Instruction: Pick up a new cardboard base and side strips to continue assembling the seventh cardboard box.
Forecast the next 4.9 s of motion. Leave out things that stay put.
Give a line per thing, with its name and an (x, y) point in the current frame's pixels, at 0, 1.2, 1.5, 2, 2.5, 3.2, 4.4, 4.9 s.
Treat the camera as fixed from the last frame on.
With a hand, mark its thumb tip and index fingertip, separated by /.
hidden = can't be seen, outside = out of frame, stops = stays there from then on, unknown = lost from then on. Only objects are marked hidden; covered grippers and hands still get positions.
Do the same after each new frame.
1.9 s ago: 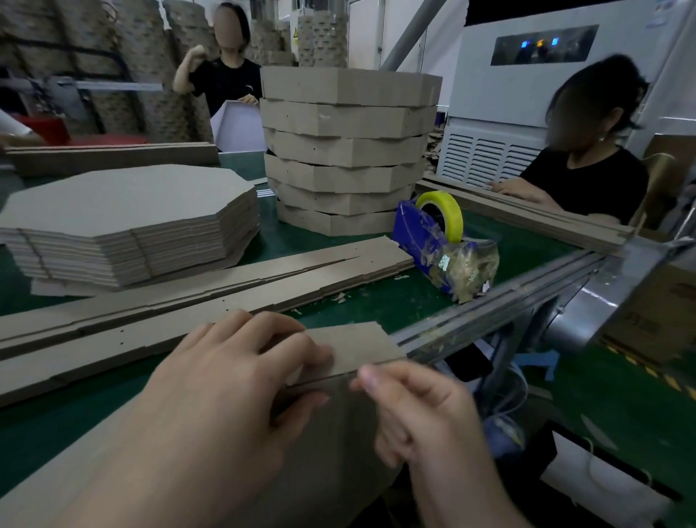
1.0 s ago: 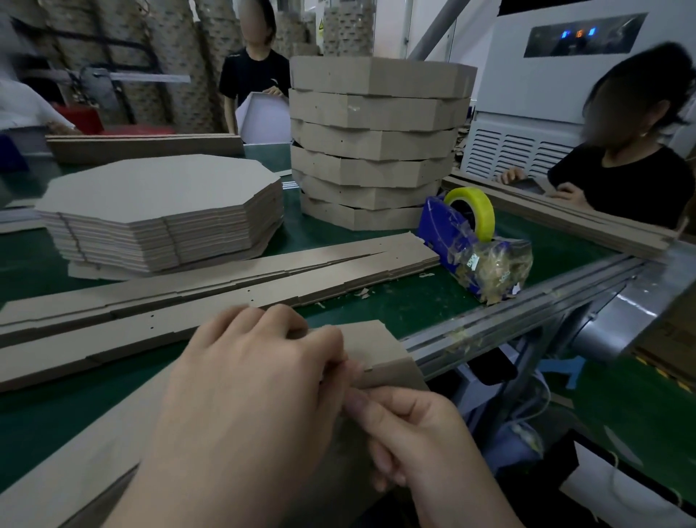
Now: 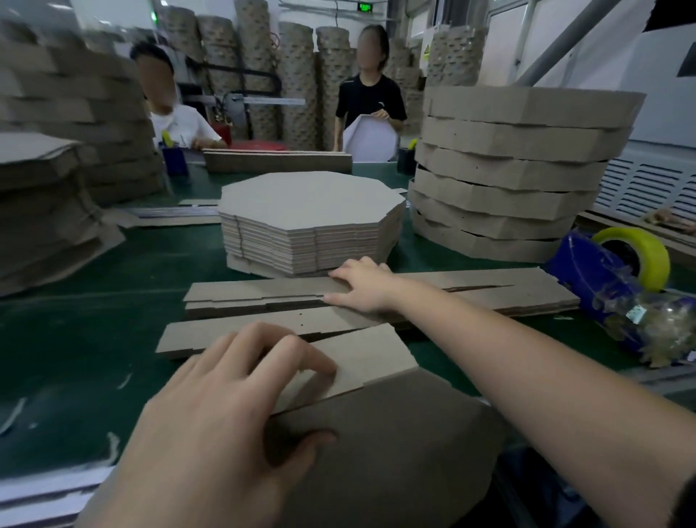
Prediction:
partly assembled polygonal cardboard box: (364, 446) outside outside outside outside outside hidden hidden
long creased cardboard side strip: (375, 285) (454, 179) hidden outside (672, 441) outside hidden hidden
left hand: (339, 449)/(343, 377) (419, 505)/(374, 360) outside/(456, 383) outside/(418, 407) (449, 526)/(401, 384) (547, 483)/(564, 425) unknown
right hand: (321, 296)/(329, 273) (392, 206)/(365, 123) outside/(668, 89) outside/(687, 354) (639, 432)/(577, 363) (612, 442)/(545, 367) (685, 280)/(685, 302) outside

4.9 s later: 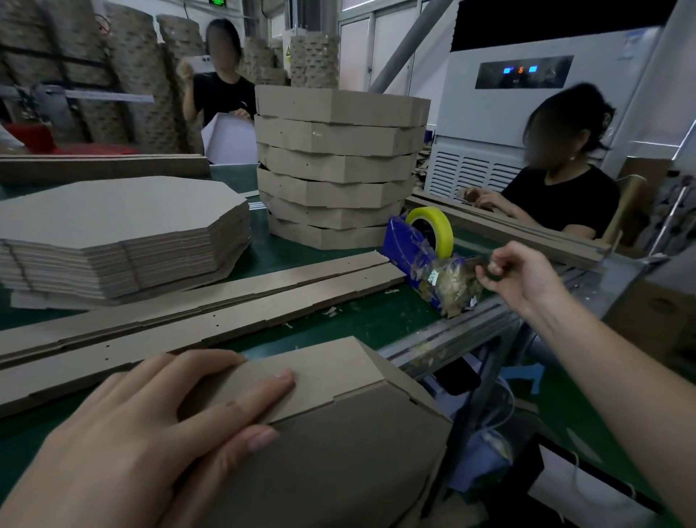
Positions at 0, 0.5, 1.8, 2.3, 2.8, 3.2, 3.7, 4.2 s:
partly assembled polygonal cardboard box: hidden (323, 453) (274, 490) (302, 495) (308, 476) (315, 452) (317, 450) (322, 442)
long creased cardboard side strip: hidden (404, 387) (391, 396) (387, 397) (420, 384) (423, 391) (421, 383) (424, 378)
piece of clear tape: (476, 259) (480, 288) (296, 420) (303, 416) hidden hidden hidden hidden
right hand: (489, 254)/(501, 259) (485, 285)/(489, 291) (283, 456)/(278, 454) (329, 421)/(313, 373) (386, 405)/(386, 354) (481, 280)/(471, 276) (460, 246)/(458, 253) (493, 289)/(496, 307)

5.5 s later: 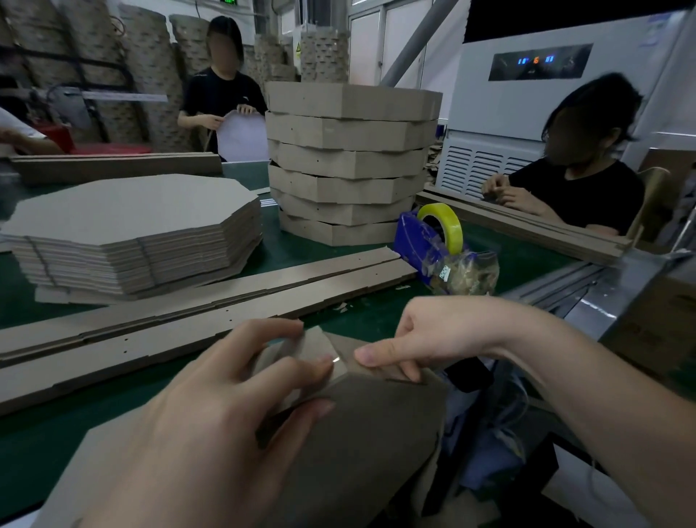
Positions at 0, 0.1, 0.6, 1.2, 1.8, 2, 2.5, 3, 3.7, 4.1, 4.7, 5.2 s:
partly assembled polygonal cardboard box: (326, 446) (328, 441) (325, 431) (324, 432) (318, 441) (311, 444) (303, 451) (311, 453) (311, 456) (307, 459) (270, 468) (304, 480)
long creased cardboard side strip: (430, 381) (431, 377) (425, 367) (423, 365) (417, 367) (414, 369) (406, 374) (411, 377) (418, 381) (418, 385) (377, 375) (385, 365)
piece of clear tape: hidden hidden hidden (494, 254) (505, 291) (474, 267) (309, 329) (309, 331) (309, 345) (298, 347) (209, 361) hidden
left hand: (341, 400)/(344, 379) (339, 403)/(345, 376) (340, 398)/(325, 371) (334, 394)/(323, 373) (326, 394)/(316, 378) (332, 398)/(302, 380) (331, 415)/(275, 395) (327, 407)/(324, 315) (328, 420)/(304, 379) (318, 436)/(315, 342) (194, 364)/(208, 338) (274, 459)/(287, 363)
right hand: (353, 364)/(417, 389) (374, 351)/(427, 374) (469, 246)/(485, 257) (510, 254)/(520, 261) (514, 295)/(515, 302) (472, 262)/(475, 270) (324, 330)/(333, 336) (322, 334)/(338, 343) (309, 345)/(363, 347) (308, 350)/(311, 355) (341, 422)/(307, 355) (390, 439)/(340, 337)

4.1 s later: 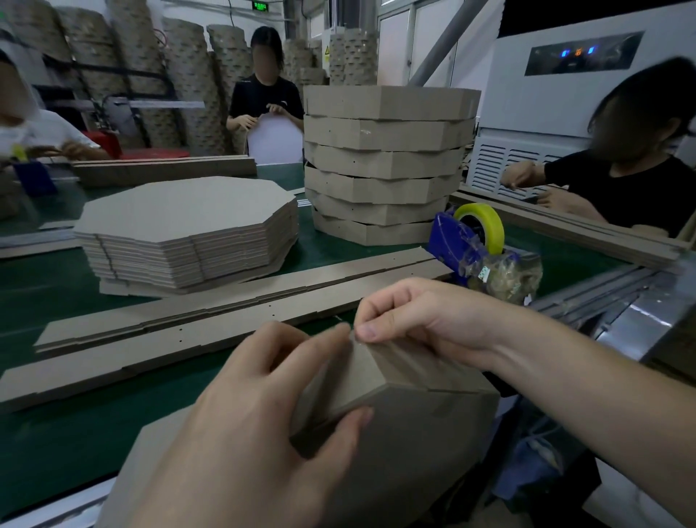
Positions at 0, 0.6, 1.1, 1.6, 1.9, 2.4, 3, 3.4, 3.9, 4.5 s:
partly assembled polygonal cardboard box: (364, 446) (327, 452) (361, 466) (381, 474) (373, 462) (373, 452) (374, 439) (371, 443) (370, 451) (356, 455)
long creased cardboard side strip: (473, 381) (428, 370) (437, 361) (404, 385) (389, 378) (383, 376) (394, 370) (390, 365) (384, 364) (382, 362)
piece of clear tape: (352, 340) (274, 349) hidden hidden hidden hidden hidden hidden hidden hidden
piece of clear tape: hidden hidden hidden hidden hidden hidden hidden (534, 282) (426, 325) (383, 386)
left hand: (378, 423)/(368, 336) (263, 350)/(272, 328) (341, 442)/(346, 353) (378, 432)/(395, 389) (375, 428)/(386, 402) (372, 411)/(385, 388) (376, 401)/(392, 377) (373, 397)/(380, 374) (373, 399)/(364, 394) (363, 408)/(379, 382)
right hand: (360, 343)/(364, 348) (392, 415)/(354, 349) (439, 434)/(388, 332) (401, 417)/(361, 349) (390, 366)/(402, 373) (391, 367)/(388, 366) (513, 246)/(514, 251) (546, 277)/(542, 286) (448, 366)/(424, 370) (392, 414)/(368, 438)

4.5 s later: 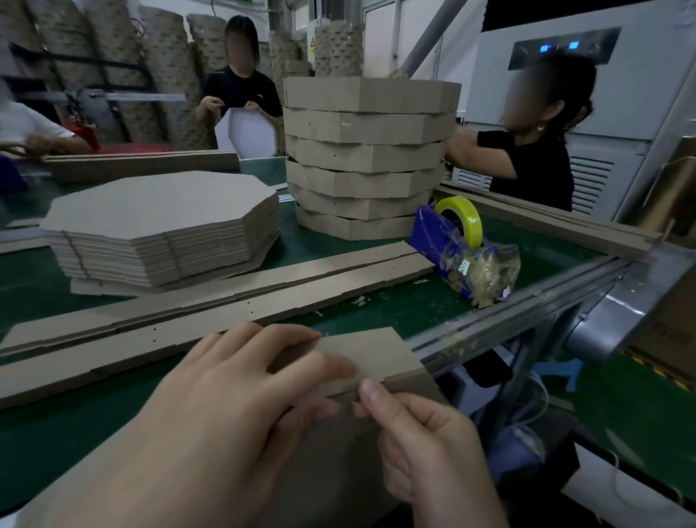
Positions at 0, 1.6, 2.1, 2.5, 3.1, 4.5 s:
partly assembled polygonal cardboard box: (326, 452) (349, 461) (357, 458) (364, 445) (362, 444) (355, 458)
long creased cardboard side strip: (353, 357) (361, 375) (367, 371) (380, 370) (383, 371) (394, 368)
piece of clear tape: hidden hidden hidden hidden (490, 246) (392, 376)
left hand: (333, 404)/(352, 377) (371, 417)/(379, 389) (382, 410)/(394, 389) (379, 395)/(388, 384) (379, 399)/(389, 388) (368, 426)/(381, 387)
right hand: (361, 409)/(340, 433) (395, 351)/(386, 357) (399, 354)/(393, 355) (430, 293)/(415, 295) (500, 235)/(495, 240) (397, 415)/(369, 441)

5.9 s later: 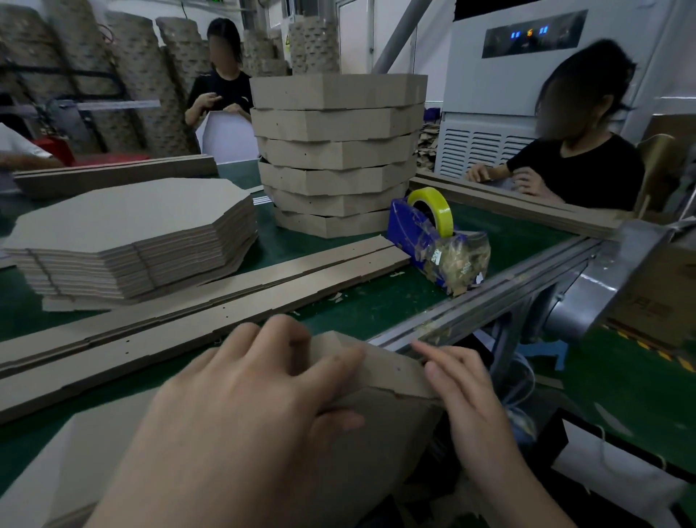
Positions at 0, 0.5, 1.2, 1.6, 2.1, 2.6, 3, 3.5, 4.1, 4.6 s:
partly assembled polygonal cardboard box: (332, 457) (335, 454) (347, 434) (342, 420) (344, 424) (336, 431) (316, 450) (310, 459) (317, 432) (321, 426)
long creased cardboard side strip: (348, 365) (346, 372) (361, 374) (359, 364) (362, 365) (354, 359) (346, 363) (335, 367) (330, 359) (328, 354)
piece of clear tape: hidden hidden hidden hidden (473, 224) (455, 265) (339, 382) (335, 393) hidden hidden
left hand: (355, 412)/(355, 371) (346, 418)/(359, 396) (346, 393)/(352, 385) (351, 376)/(354, 372) (352, 378)/(355, 373) (336, 413)/(334, 382) (327, 425)/(313, 390) (325, 417)/(337, 377) (326, 398)/(301, 385) (312, 416)/(303, 363)
right hand: (424, 360)/(404, 342) (389, 351)/(373, 347) (394, 331)/(359, 337) (463, 226)/(463, 240) (486, 221)/(492, 224) (455, 270)/(458, 279) (345, 408)/(331, 424) (338, 439)/(316, 437) (437, 280)/(429, 303) (461, 231)/(464, 236)

